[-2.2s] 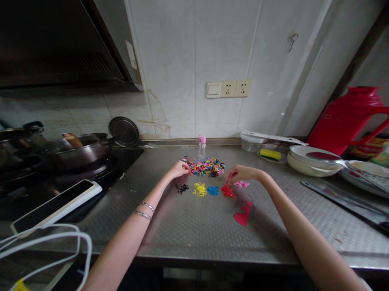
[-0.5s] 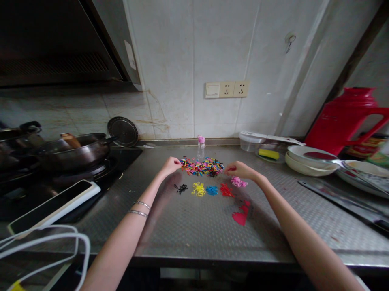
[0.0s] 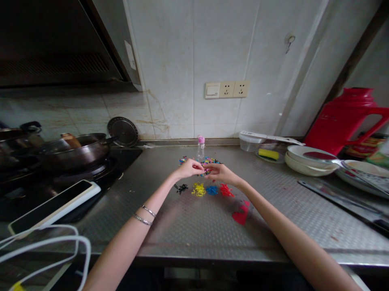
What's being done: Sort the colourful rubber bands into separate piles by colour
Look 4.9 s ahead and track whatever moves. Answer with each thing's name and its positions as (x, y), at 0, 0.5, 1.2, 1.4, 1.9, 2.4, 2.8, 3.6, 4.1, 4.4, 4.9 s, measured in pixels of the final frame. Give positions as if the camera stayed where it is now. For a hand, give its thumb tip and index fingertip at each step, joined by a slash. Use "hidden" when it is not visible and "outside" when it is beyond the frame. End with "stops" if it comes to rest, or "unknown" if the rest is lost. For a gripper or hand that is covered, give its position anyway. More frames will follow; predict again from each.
black rubber band: hidden hidden hidden (217, 165) (186, 184) hidden hidden hidden hidden hidden hidden
left hand: (205, 173)/(205, 173) (211, 175)/(210, 176) (225, 172)/(226, 172) (203, 162)/(204, 163) (184, 167)/(185, 168) (182, 169)/(182, 171) (182, 164)/(183, 166) (229, 191)/(229, 189) (194, 162)/(194, 165) (183, 161)/(184, 163) (182, 167)/(182, 165)
right hand: (206, 178)/(201, 169) (226, 158)/(225, 159) (229, 158)/(228, 159) (219, 164)/(218, 166) (190, 184)/(184, 186) (201, 170)/(196, 170) (215, 164)/(211, 162) (223, 171)/(219, 171) (223, 171)/(222, 172) (228, 168)/(225, 170) (228, 169)/(223, 169)

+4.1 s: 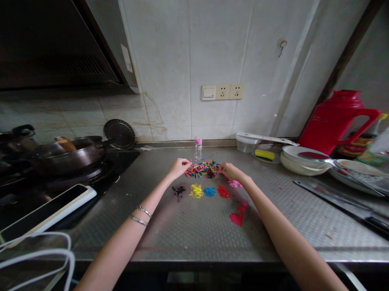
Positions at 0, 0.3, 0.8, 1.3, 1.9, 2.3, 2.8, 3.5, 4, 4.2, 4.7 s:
yellow rubber band: hidden hidden hidden (178, 169) (198, 183) hidden hidden hidden hidden hidden hidden
yellow rubber band: hidden hidden hidden hidden hidden hidden hidden hidden (192, 173) (200, 185) hidden
left hand: (192, 164)/(192, 166) (181, 163)/(181, 165) (180, 169)/(179, 167) (178, 167)/(179, 167) (198, 183)/(198, 183) (192, 170)/(191, 173) (173, 163)/(173, 164) (178, 169)/(178, 170) (192, 172)/(192, 175) (201, 185)/(201, 186) (190, 167)/(191, 169)
right hand: (221, 172)/(220, 173) (225, 169)/(222, 171) (226, 170)/(220, 170) (231, 171)/(228, 172) (219, 174)/(215, 173) (214, 174)/(212, 174) (209, 170)/(207, 170) (192, 180)/(186, 176) (218, 168)/(214, 167) (216, 175)/(211, 172) (214, 171)/(212, 170)

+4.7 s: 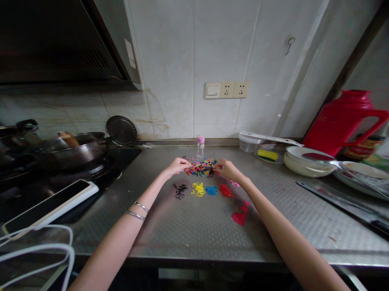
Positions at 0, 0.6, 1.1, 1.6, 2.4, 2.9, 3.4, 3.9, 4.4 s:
black rubber band: hidden hidden hidden hidden hidden (186, 175) (181, 181) hidden hidden
left hand: (192, 165)/(192, 168) (194, 172)/(195, 174) (195, 173)/(197, 175) unknown
right hand: (215, 170)/(214, 169) (203, 184)/(200, 185) (198, 184)/(194, 187) (198, 172)/(193, 172) (213, 177)/(207, 176) (213, 176)/(208, 177) (214, 176)/(210, 177) (214, 182)/(209, 182) (213, 176)/(208, 177)

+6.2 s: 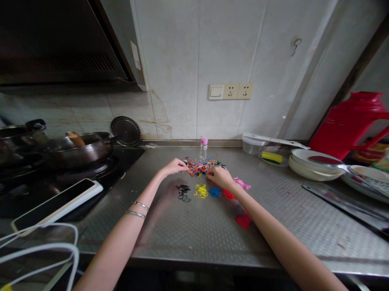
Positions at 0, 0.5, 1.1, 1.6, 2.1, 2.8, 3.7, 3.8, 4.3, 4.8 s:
left hand: (191, 169)/(189, 171) (191, 170)/(189, 172) (198, 175)/(199, 174) (197, 172)/(197, 174) (210, 181)/(211, 183) (204, 167)/(204, 167) (194, 167)/(194, 168) (193, 169)/(193, 169) (189, 173)/(191, 174) (189, 174)/(191, 174)
right hand: (208, 175)/(207, 176) (209, 176)/(207, 177) (219, 183)/(212, 181) (217, 175)/(213, 175) (220, 175)/(215, 176) (216, 178)/(210, 177) stops

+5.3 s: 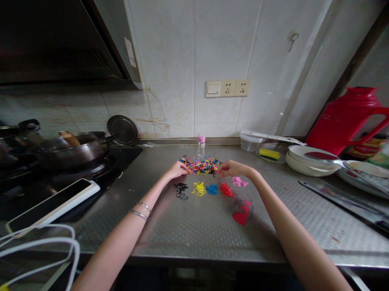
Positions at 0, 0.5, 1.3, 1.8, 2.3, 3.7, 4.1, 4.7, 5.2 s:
red rubber band: (190, 171) (190, 172) (220, 178) hidden hidden hidden hidden hidden hidden
left hand: (188, 172)/(189, 172) (189, 171)/(189, 173) (218, 179)/(220, 179) (190, 163)/(191, 164) (187, 172)/(189, 172) (187, 173)/(188, 175) (190, 173)/(191, 175) (193, 166)/(193, 169) (188, 171)/(189, 171)
right hand: (224, 175)/(217, 176) (224, 168)/(220, 170) (221, 173)/(220, 173) (226, 169)/(224, 170) (226, 175)/(222, 175) (210, 172)/(205, 174) (210, 171)/(205, 172) (207, 172)/(201, 172) (204, 174)/(198, 174)

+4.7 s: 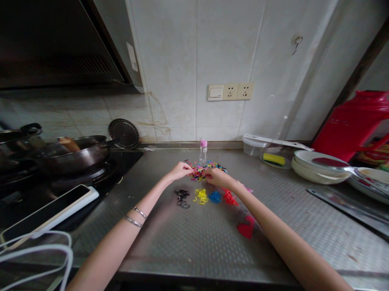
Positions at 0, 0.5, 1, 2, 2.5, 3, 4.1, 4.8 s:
left hand: (194, 172)/(194, 174) (190, 177)/(190, 177) (193, 179)/(193, 180) (223, 177)/(224, 177) (188, 169)/(188, 171) (185, 168)/(186, 170) (187, 170)/(187, 172) (188, 171)/(188, 173)
right hand: (209, 178)/(203, 178) (206, 181)/(200, 181) (216, 168)/(211, 168) (242, 171)/(236, 171) (230, 172)/(225, 166) (227, 170)/(224, 167) (231, 173)/(228, 174) (220, 177)/(219, 177)

